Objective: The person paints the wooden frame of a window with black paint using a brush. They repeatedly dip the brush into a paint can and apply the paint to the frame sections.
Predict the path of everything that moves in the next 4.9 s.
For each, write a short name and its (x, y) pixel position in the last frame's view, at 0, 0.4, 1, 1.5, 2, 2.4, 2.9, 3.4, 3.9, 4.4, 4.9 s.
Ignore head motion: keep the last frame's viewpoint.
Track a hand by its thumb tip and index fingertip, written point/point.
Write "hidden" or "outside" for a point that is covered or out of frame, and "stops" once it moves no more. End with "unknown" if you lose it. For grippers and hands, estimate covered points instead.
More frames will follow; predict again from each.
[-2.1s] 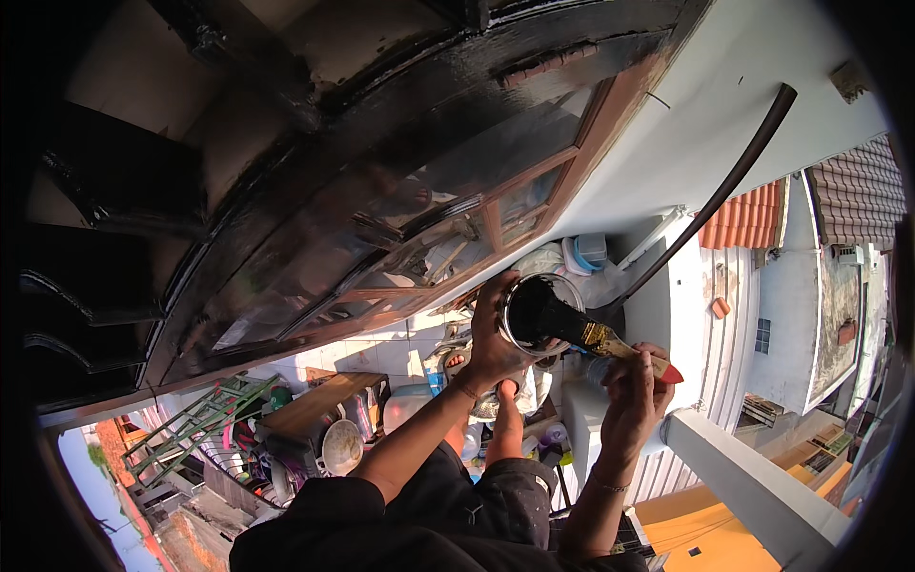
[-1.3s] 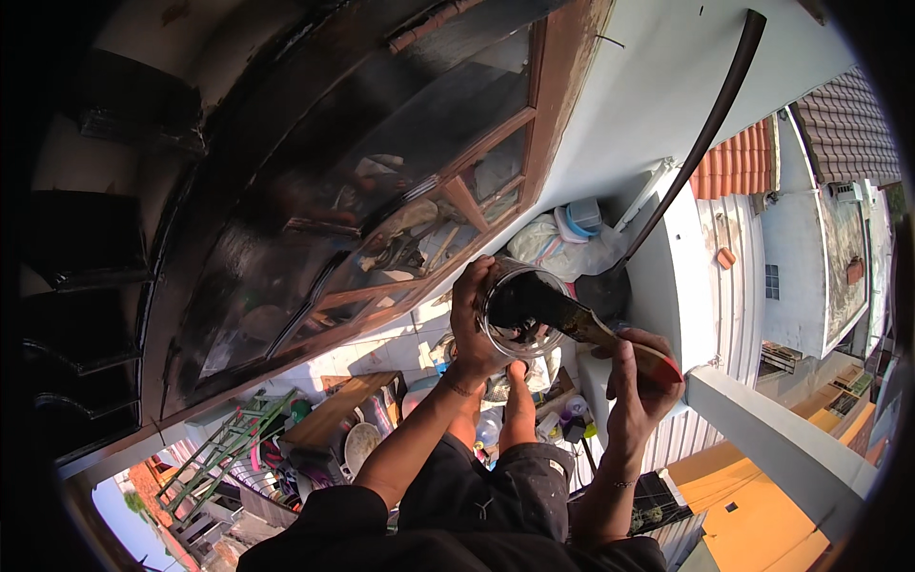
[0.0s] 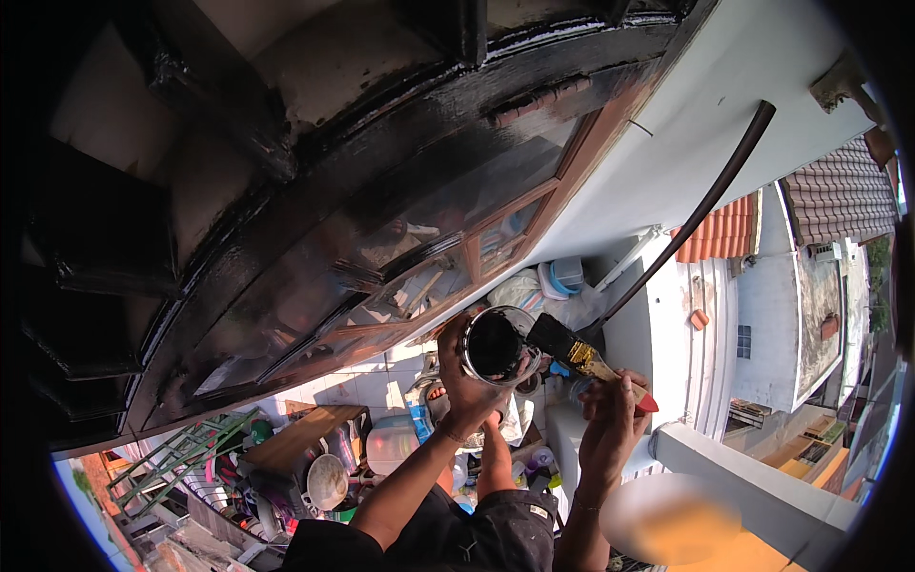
paintbrush with red-tipped wooden handle: (592, 363) (593, 252) (561, 234) (563, 237) (579, 222) (576, 223) (564, 229) (580, 223) (572, 227) (573, 219) (532, 243)
clear plastic jar of black paint: (499, 346) (445, 367) (417, 395) (407, 398) (405, 401) (404, 404) (405, 405) (406, 404) (401, 407) stops
left hand: (524, 361)/(465, 316) (480, 386)/(421, 343) (461, 431)/(432, 388) (446, 417)/(408, 378) (450, 430)/(420, 390) (442, 414)/(407, 378) (442, 419)/(414, 380) (442, 417)/(416, 379) (430, 412)/(439, 394) (391, 407)/(416, 387) (441, 426)/(403, 390)
right hand: (629, 377)/(621, 373) (602, 260)/(598, 268) (563, 236)/(562, 245) (570, 241)/(568, 247) (582, 224)/(579, 234) (582, 219)/(579, 229) (573, 229)/(572, 236) (587, 222)/(579, 229) (581, 224)/(573, 234) (576, 220)/(571, 230) (532, 240)/(537, 248)

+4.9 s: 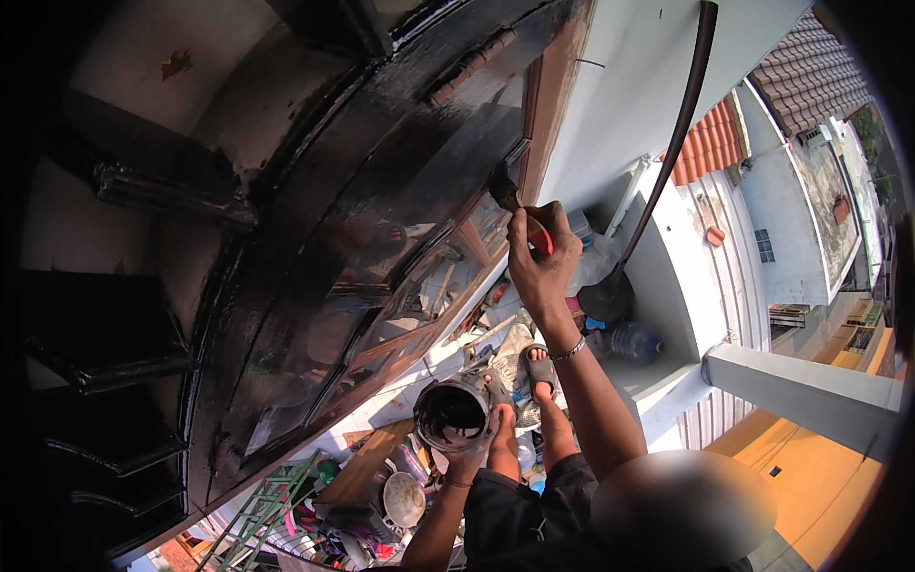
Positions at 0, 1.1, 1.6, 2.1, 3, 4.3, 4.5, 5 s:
paintbrush with red-tipped wooden handle: (520, 212) (537, 195) (512, 218) (510, 220) (474, 262) (490, 233) (514, 215) (511, 211)
clear plastic jar of black paint: (453, 413) (453, 416) (452, 418) (452, 420) (453, 422) (455, 431) stops
left hand: (493, 415)/(447, 391) (487, 419)/(448, 392) (476, 422)/(452, 396) (433, 426)/(455, 396) (487, 427)/(448, 399) (473, 432)/(451, 408) (459, 431)/(450, 407) (425, 433)/(448, 411)
right hand: (520, 208)/(528, 215) (535, 191)/(539, 201) (509, 211)/(519, 215) (509, 213)/(518, 219) (479, 250)/(490, 253) (485, 231)/(497, 233) (512, 206)/(519, 218) (517, 201)/(525, 210)

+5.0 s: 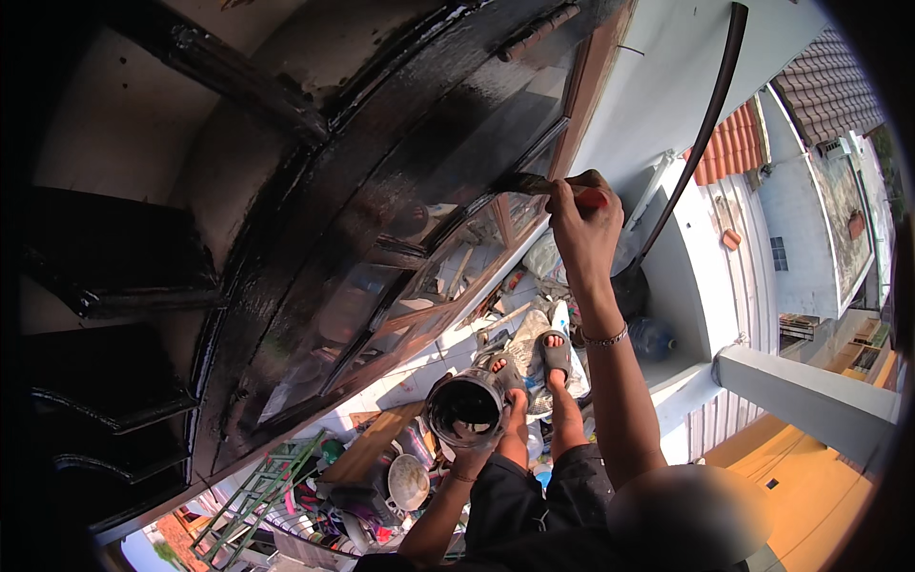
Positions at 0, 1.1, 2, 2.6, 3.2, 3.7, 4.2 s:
paintbrush with red-tipped wooden handle: (549, 187) (518, 228) (595, 176) (567, 186) (579, 179) (557, 212) (556, 204)
left hand: (442, 411)/(466, 389) (467, 414)/(467, 388) (486, 426)/(488, 412) (495, 425)/(487, 413) (500, 429)/(496, 411) (500, 434)/(500, 413) (464, 427)/(478, 409)
right hand: (555, 178)/(562, 188) (516, 219)/(523, 229) (597, 181)/(594, 180) (573, 187)/(571, 188) (593, 180)/(586, 180) (568, 217)/(560, 214) (557, 216)/(555, 214)

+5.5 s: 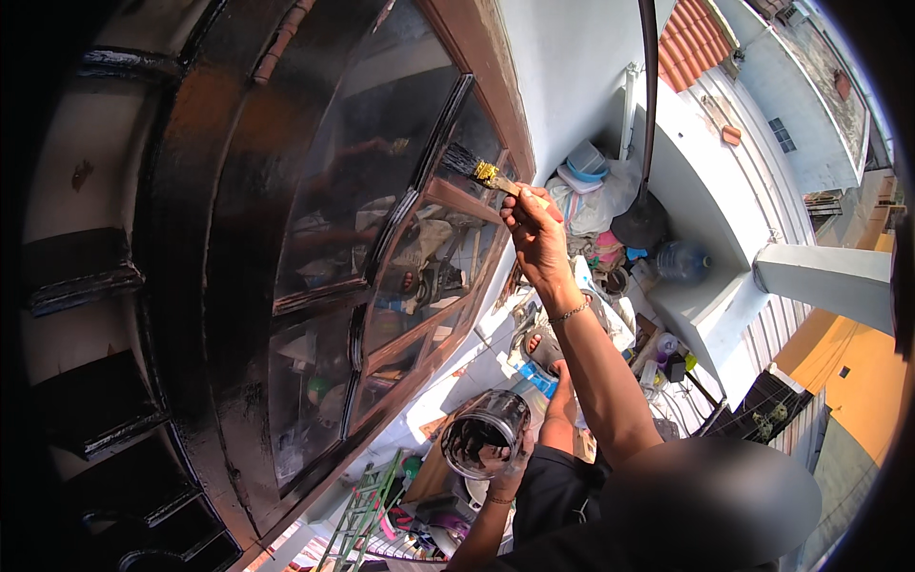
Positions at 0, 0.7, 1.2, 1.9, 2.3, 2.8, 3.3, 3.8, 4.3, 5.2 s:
paintbrush with red-tipped wooden handle: (502, 183) (502, 142) (478, 211) (590, 134) (565, 147) (558, 147) (506, 106) (489, 178) (474, 172) (489, 172)
clear plastic jar of black paint: (485, 435) (503, 422) (518, 360) (506, 267) (504, 255) (523, 244) (535, 232) (524, 236) (519, 240) (518, 245)
left hand: (523, 433)/(510, 415) (538, 421)/(528, 405) (560, 367)/(533, 347) (527, 281)/(491, 257) (517, 270)/(490, 247) (547, 254)/(500, 246) (561, 248)/(522, 232) (555, 248)/(511, 237) (553, 251)/(509, 239) (551, 258)/(507, 244)
right hand: (529, 189)/(520, 183) (508, 159)/(509, 139) (494, 222)/(489, 198) (626, 162)/(610, 139) (594, 164)/(586, 148) (592, 160)/(576, 143) (544, 111)/(523, 90) (492, 181)/(505, 188) (486, 175)/(499, 182) (491, 183)/(501, 183)

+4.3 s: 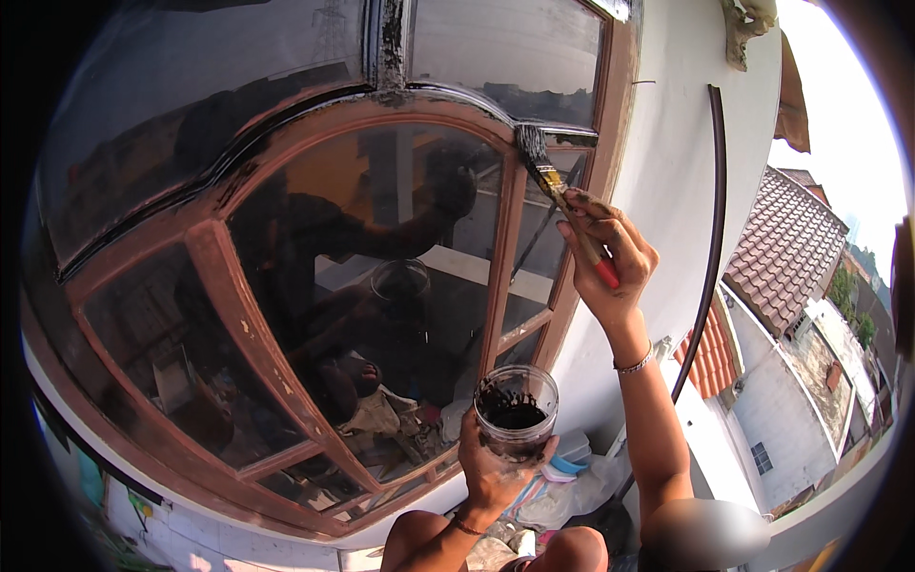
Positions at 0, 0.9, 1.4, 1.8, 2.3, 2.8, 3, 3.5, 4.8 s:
paintbrush with red-tipped wooden handle: (562, 202) (587, 188) (579, 214) (606, 188) (587, 207) (631, 176) (592, 183) (612, 190) (644, 189)
clear plastic jar of black paint: (516, 412) (513, 415) (508, 416) (505, 416) (506, 416) (504, 416) (506, 417) (495, 417) (493, 420)
left hand: (556, 445)/(503, 407) (552, 450)/(499, 409) (551, 451)/(496, 409) (551, 455)/(494, 410) (551, 456)/(493, 412) (550, 454)/(490, 409) (549, 453)/(492, 408) (543, 454)/(482, 406) (543, 457)/(480, 406)
right hand: (567, 225)/(583, 224) (575, 218)/(592, 213) (579, 226)/(596, 220) (592, 210)/(607, 201) (588, 214)/(601, 209) (651, 184)/(644, 189) (623, 189)/(617, 197) (626, 199)/(621, 212) (651, 185)/(645, 195)

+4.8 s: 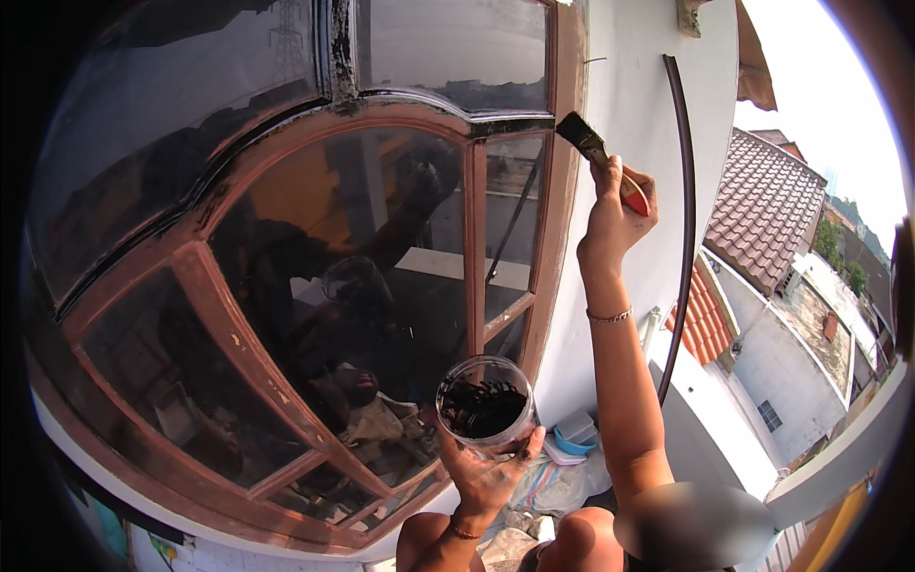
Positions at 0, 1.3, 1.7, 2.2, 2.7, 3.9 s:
paintbrush with red-tipped wooden handle: (603, 162) (600, 218) (600, 216) (555, 168) (496, 209) (468, 203)
clear plastic jar of black paint: (486, 406) (388, 432) (339, 472) (328, 472) (371, 464) (397, 454)
left hand: (542, 437)/(472, 395) (446, 453)/(350, 412) (394, 492)/(298, 456) (388, 489)/(318, 457) (426, 476)/(352, 447) (461, 468)/(388, 433)
right hand: (610, 157)/(605, 167) (600, 220)/(608, 219) (596, 229)/(609, 219) (536, 190)/(557, 172) (496, 239)/(511, 213) (453, 227)/(461, 224)

